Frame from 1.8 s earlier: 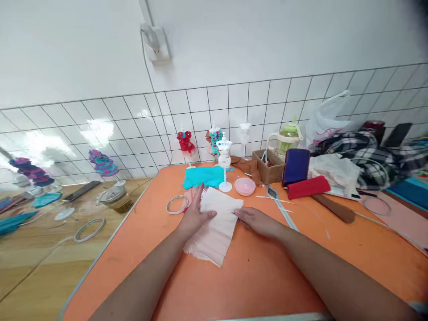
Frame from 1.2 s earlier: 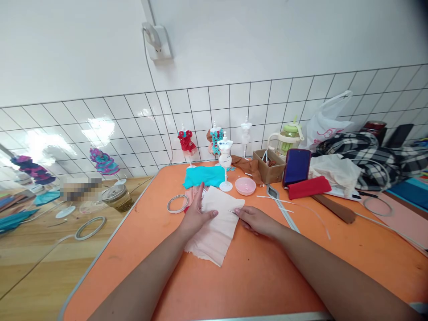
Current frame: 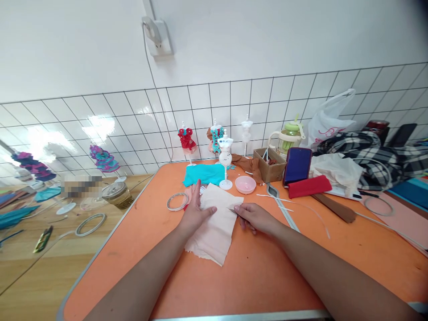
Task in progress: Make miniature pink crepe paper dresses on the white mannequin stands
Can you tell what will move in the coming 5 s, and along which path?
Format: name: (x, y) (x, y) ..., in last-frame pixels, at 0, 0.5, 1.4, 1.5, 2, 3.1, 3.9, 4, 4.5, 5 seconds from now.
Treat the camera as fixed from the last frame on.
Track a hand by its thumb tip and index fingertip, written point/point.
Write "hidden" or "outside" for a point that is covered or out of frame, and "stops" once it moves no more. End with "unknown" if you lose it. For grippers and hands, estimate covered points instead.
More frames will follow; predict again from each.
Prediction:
pale pink crepe paper sheet: (214, 226) (215, 228) (215, 245) (216, 241) (219, 234) (222, 232) (224, 234) stops
left hand: (217, 205)/(199, 181) (219, 206)/(199, 180) (218, 204)/(223, 209) (222, 211)/(227, 210) (224, 210)/(224, 202) (228, 211)/(227, 201) (229, 213)/(221, 193) (229, 213)/(220, 193) (225, 210)/(216, 193) (225, 210)/(217, 193)

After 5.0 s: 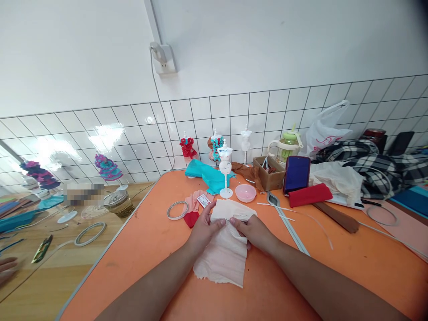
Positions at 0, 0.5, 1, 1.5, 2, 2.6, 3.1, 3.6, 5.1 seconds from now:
pale pink crepe paper sheet: (225, 245) (224, 245) (224, 245) (226, 247) (228, 252) (228, 252) (231, 257) (232, 256) (200, 236)
small metal thread snips: hidden hidden (239, 219) (240, 222) (239, 221) (241, 224) (239, 226) (240, 224) (243, 245)
left hand: (226, 219)/(218, 201) (225, 218)/(216, 199) (223, 216)/(216, 197) (230, 224)/(220, 198) (227, 223)/(217, 196) (231, 230)/(224, 200) (234, 236)/(230, 205) (235, 237)/(229, 205) (195, 203)/(194, 194)
right hand: (230, 218)/(240, 232) (231, 218)/(235, 229) (231, 217)/(237, 228) (230, 219)/(238, 231) (232, 219)/(227, 216) (231, 221)/(236, 227) (231, 225)/(231, 225) (230, 224)/(226, 216) (243, 228)/(241, 250)

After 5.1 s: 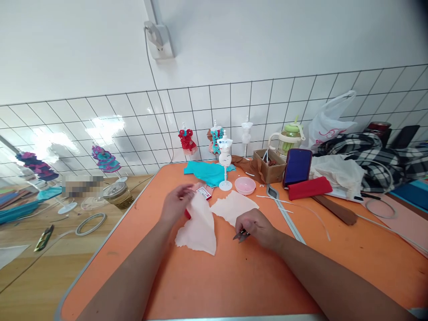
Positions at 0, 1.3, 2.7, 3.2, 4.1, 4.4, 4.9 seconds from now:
pale pink crepe paper sheet: (199, 227) (193, 214) stops
small metal thread snips: (241, 235) (221, 216) (229, 220) (226, 218) (229, 219) (230, 219) hidden
left hand: (193, 195)/(192, 186) (211, 215)/(214, 215) (234, 224)/(231, 224) (228, 214)/(229, 218) (231, 214)/(236, 215) stops
right hand: (241, 219)/(239, 240) (224, 223)/(217, 207) (243, 227)/(242, 229) (246, 206)/(242, 202) (235, 213)/(230, 214) (236, 217)/(228, 217) (235, 218)/(229, 216)

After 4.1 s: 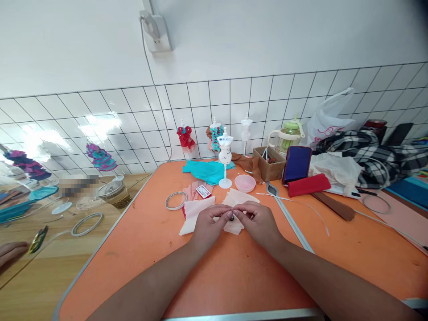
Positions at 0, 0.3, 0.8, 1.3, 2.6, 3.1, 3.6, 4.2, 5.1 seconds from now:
left hand: (232, 212)/(237, 213) (231, 213)/(237, 213) (230, 214)/(239, 211) (233, 217)/(239, 216) (229, 214)/(233, 215) (229, 218)/(233, 220) (231, 220)/(235, 225) (222, 220)/(233, 217) (227, 217)/(232, 201)
right hand: (237, 211)/(231, 212) (237, 215)/(229, 214) (236, 216)/(230, 214) (239, 208)/(241, 211) (274, 155)/(272, 147) (233, 222)/(224, 213) (236, 222)/(235, 224) (239, 214)/(235, 217) (264, 197)/(261, 198)

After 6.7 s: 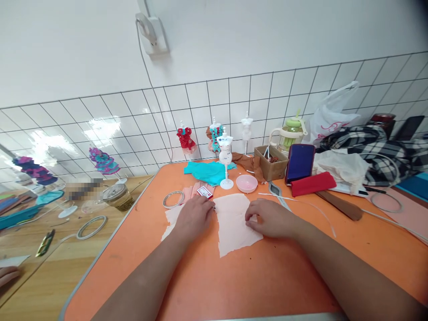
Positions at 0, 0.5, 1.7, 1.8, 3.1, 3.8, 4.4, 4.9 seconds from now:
smaller pink crepe paper piece: (235, 225) (242, 236) (227, 208) (228, 206) (230, 210) (230, 212) (233, 216) (234, 220)
small metal thread snips: (216, 213) (203, 209) stops
left hand: (211, 210)/(216, 209) (235, 267)/(243, 233) (230, 232)/(228, 220) (233, 239)/(231, 235) (223, 229)/(225, 236) (224, 228)/(229, 227) (224, 225)/(229, 224) (225, 224)/(227, 227)
right hand: (249, 223)/(247, 224) (250, 210)/(242, 204) (244, 235)/(243, 233) (244, 232)/(242, 230) (244, 225)/(243, 229) (243, 225)/(244, 228) (245, 224)/(244, 225) (245, 223)/(243, 222)

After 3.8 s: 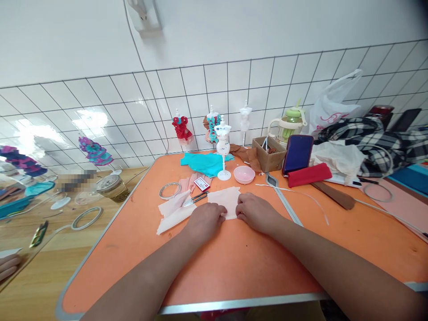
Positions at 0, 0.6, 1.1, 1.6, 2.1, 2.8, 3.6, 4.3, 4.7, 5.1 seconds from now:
smaller pink crepe paper piece: (226, 202) (229, 205) (230, 209) (231, 211) (232, 212) (231, 210) (234, 212) (228, 207) (229, 210) (230, 211)
left hand: (220, 217)/(225, 217) (221, 215)/(225, 214) (222, 214)/(224, 216) (222, 215)/(225, 216) (221, 214)/(223, 217) (237, 221)/(233, 200) (235, 219)/(233, 206) (222, 217)/(224, 223) (222, 215)/(223, 221) (223, 215)/(226, 218)

